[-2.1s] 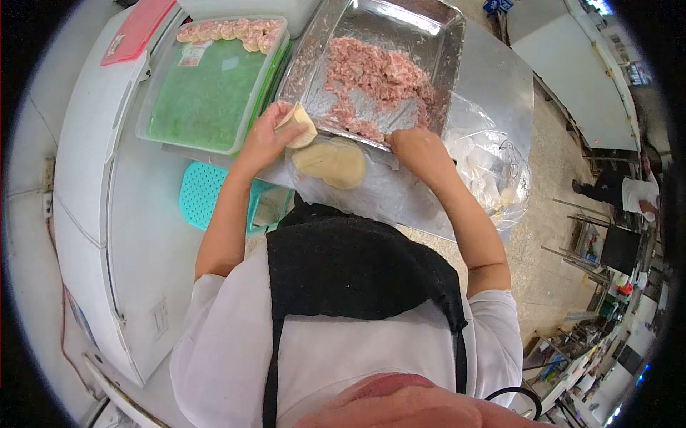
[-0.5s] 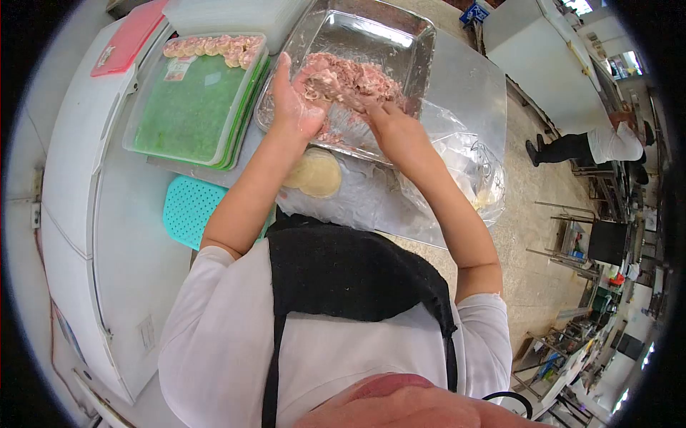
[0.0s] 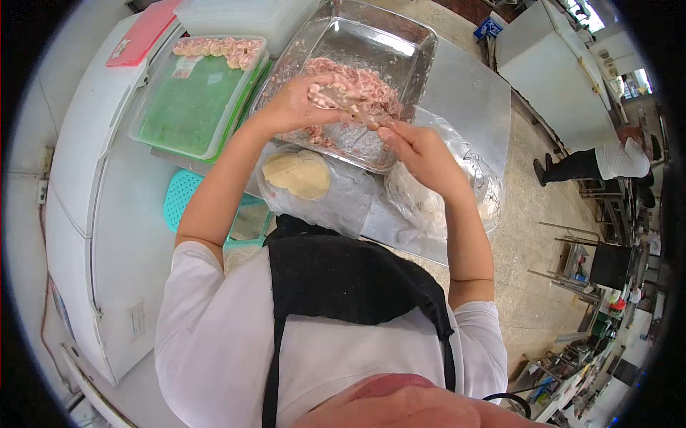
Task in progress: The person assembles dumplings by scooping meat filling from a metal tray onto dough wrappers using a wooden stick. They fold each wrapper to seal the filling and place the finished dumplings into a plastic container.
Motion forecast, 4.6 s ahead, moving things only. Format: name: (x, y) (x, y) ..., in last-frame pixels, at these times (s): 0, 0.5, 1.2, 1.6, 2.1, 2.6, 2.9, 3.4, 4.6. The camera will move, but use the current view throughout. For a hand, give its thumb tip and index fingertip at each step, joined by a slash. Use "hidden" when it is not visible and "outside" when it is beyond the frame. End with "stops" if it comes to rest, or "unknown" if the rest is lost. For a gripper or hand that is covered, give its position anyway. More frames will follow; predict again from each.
wooden filling stick: (356, 111) (357, 109) (294, 100) (221, 98) (320, 131) (305, 129) (358, 117) (335, 147) (171, 135)
dumpling wrapper: (322, 96) (331, 98) (276, 90) (215, 87) (215, 62) stops
left hand: (344, 114)/(348, 79) (341, 113)/(339, 93) (283, 111)/(289, 84) (213, 108)/(222, 84) (216, 63)/(213, 37) (220, 92)/(224, 71) (291, 185)/(292, 174) (293, 159)/(293, 151) (401, 227)/(408, 224)
right hand: (384, 129)/(381, 129) (381, 126)/(377, 113) (322, 120)/(324, 102) (238, 115)/(245, 98) (319, 148)/(325, 142) (323, 133)/(337, 142) (369, 116)/(381, 120) (361, 146)/(365, 147) (195, 126)/(192, 122)

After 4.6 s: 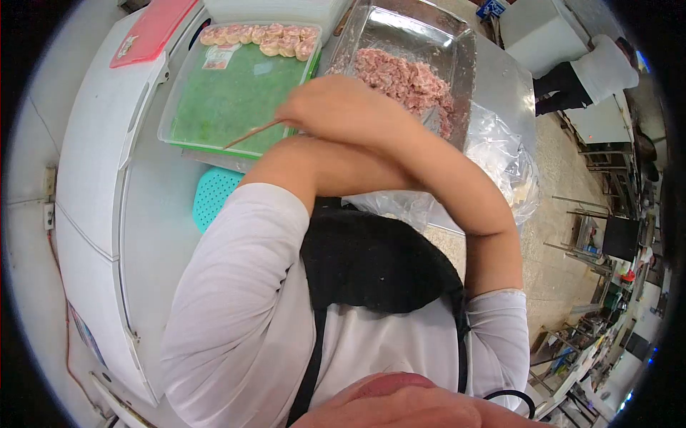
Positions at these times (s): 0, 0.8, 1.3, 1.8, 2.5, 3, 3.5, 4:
wooden filling stick: (255, 132) (415, 132) (385, 125) (376, 124) (366, 122) (409, 101) (392, 88) (408, 102)
dumpling wrapper: hidden hidden hidden (340, 153) (354, 147) (369, 112) (361, 80) (379, 79)
left hand: (470, 213)/(474, 211) (386, 175)/(387, 166) (358, 151)/(357, 144) (336, 107)/(343, 112) (343, 137)/(344, 134) (354, 91)/(366, 93) (344, 50)/(371, 51) (339, 42)/(375, 50)
right hand: (291, 121)/(282, 116) (439, 130)/(441, 129) (408, 125)/(414, 128) (369, 121)/(377, 123) (378, 118)/(385, 119) (417, 104)/(410, 115) (405, 98)/(390, 105) (432, 118)/(435, 112)

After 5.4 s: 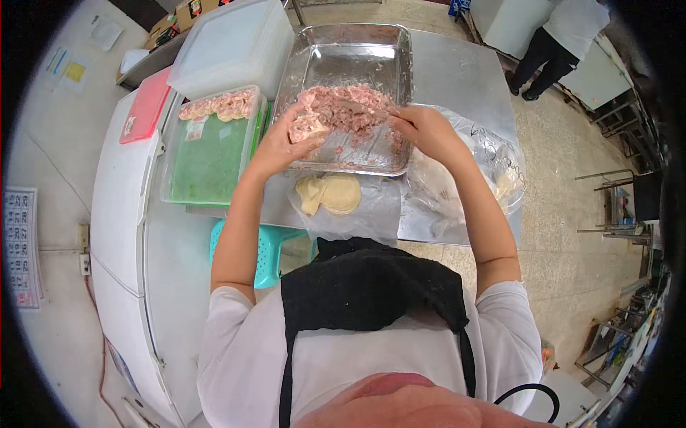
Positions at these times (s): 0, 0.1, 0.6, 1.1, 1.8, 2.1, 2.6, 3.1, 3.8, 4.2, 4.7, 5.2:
wooden filling stick: (367, 109) (347, 117) (320, 121) (272, 136) (265, 145) (345, 150) (364, 150) (350, 108) (339, 159) (334, 161) (352, 162) (332, 133)
dumpling wrapper: (307, 127) (300, 127) (291, 122) (250, 135) (194, 142) (204, 122) (209, 120) (215, 117) stops
dumpling wrapper: hidden hidden hidden hidden hidden hidden hidden (310, 194) (287, 136) (296, 180) (244, 136) (245, 161)
left hand: (319, 136)/(310, 116) (321, 135)/(311, 110) (304, 132)/(304, 120) (264, 147)/(261, 126) (198, 152)/(198, 138) (208, 121)/(197, 104) (220, 124)/(214, 101) (310, 183)/(304, 181) (280, 132)/(280, 130) (296, 171)/(295, 167) (234, 125)/(243, 119) (227, 150)/(235, 145)
right hand: (395, 120)/(391, 115) (378, 129)/(374, 122) (341, 137)/(342, 125) (293, 147)/(301, 136) (276, 162)/(281, 147) (349, 178)/(355, 166) (377, 167)/(379, 158) (358, 108)/(363, 110) (358, 156)/(366, 155) (344, 158)/(361, 156) (369, 156)/(376, 158) (340, 129)/(349, 126)

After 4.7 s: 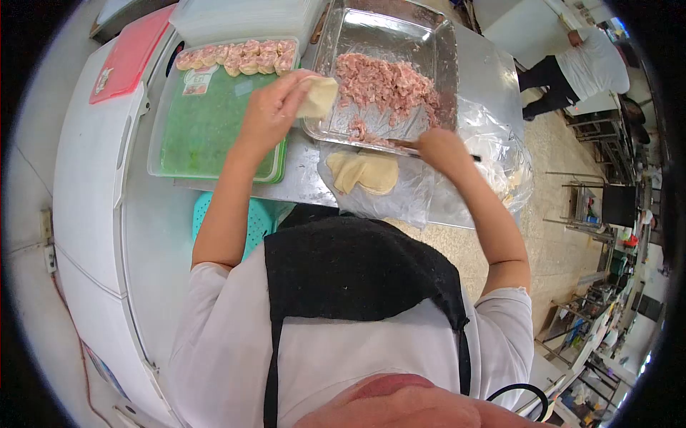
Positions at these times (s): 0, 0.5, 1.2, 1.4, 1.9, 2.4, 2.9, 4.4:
wooden filling stick: (403, 143) (378, 108) (392, 112) (375, 104) (383, 102) (426, 110) (415, 105) (395, 132)
dumpling wrapper: (316, 97) (301, 128) (351, 116) (350, 92) (349, 88) (393, 102) (378, 95) (198, 85)
left hand: (309, 81)/(314, 76) (281, 111)/(287, 106) (329, 95)/(347, 90) (311, 61)/(345, 60) (323, 54)/(355, 60) (422, 123)/(426, 95) (400, 109)/(384, 89) (198, 96)/(192, 70)
right hand: (425, 141)/(429, 145) (390, 107)/(396, 104) (403, 120)/(399, 131) (397, 121)/(396, 120) (414, 120)/(414, 108) (460, 126)/(449, 123) (440, 121)/(433, 107) (398, 158)/(397, 148)

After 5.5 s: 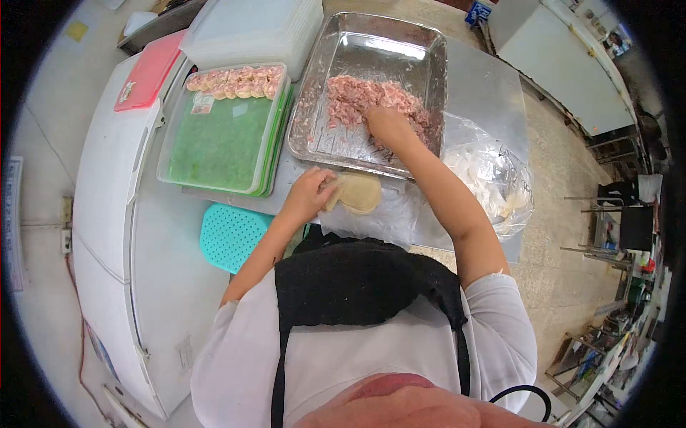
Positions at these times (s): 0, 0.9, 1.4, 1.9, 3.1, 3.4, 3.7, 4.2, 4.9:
wooden filling stick: hidden (335, 150) (336, 118) (389, 137) (331, 152) (361, 115) (377, 123) (419, 118) (418, 103)
dumpling wrapper: (333, 193) (327, 179) (321, 171) (339, 159) (243, 125) (312, 112) (338, 113) (353, 115) (365, 110)
left hand: (334, 184)/(332, 175) (311, 175)/(317, 169) (320, 151)/(326, 147) (326, 129)/(339, 131) (231, 109)/(243, 95) (287, 85)/(313, 78) (304, 73)/(344, 77) (331, 91)/(345, 86) (369, 96)/(358, 78)
right hand: (372, 116)/(377, 118) (339, 145)/(349, 150) (342, 115)/(345, 131) (398, 136)/(386, 149) (344, 152)/(353, 155) (368, 110)/(360, 126) (402, 139)/(408, 136) (426, 124)/(428, 122) (442, 123)/(438, 125)

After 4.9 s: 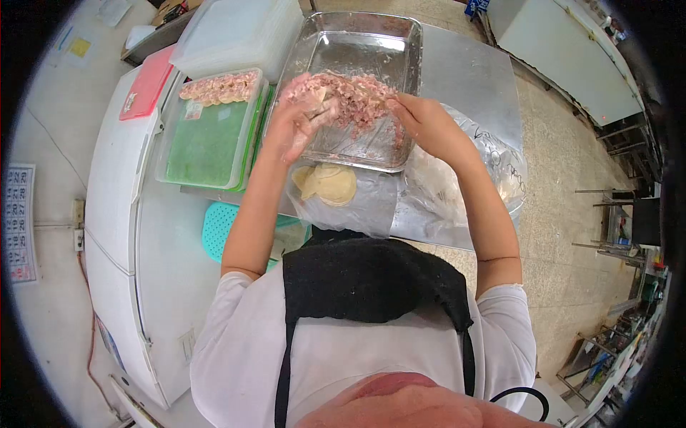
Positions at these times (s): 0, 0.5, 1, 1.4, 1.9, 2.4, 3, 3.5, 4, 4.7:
wooden filling stick: (364, 89) (331, 121) (355, 115) (232, 121) (204, 127) (301, 179) (348, 147) (378, 144) (371, 135) (333, 149)
dumpling wrapper: (312, 103) (306, 115) (251, 106) (229, 112) (190, 122) (190, 106) (193, 104) stops
dumpling wrapper: hidden hidden hidden hidden hidden hidden hidden (323, 182) (294, 173) (249, 158)
left hand: (310, 90)/(310, 74) (316, 125)/(314, 108) (255, 116)/(255, 90) (228, 129)/(232, 112) (185, 138)/(193, 109) (189, 109)/(180, 90) (201, 123)/(194, 96) (323, 175)/(322, 166) (282, 166)/(286, 161) (242, 142)/(250, 139)
right hand: (389, 106)/(391, 109) (357, 128)/(359, 121) (357, 119)/(364, 114) (245, 140)/(253, 124) (214, 145)/(223, 136) (300, 206)/(307, 196) (358, 180)/(364, 164) (408, 139)/(417, 143) (389, 137)/(391, 138) (343, 142)/(357, 147)

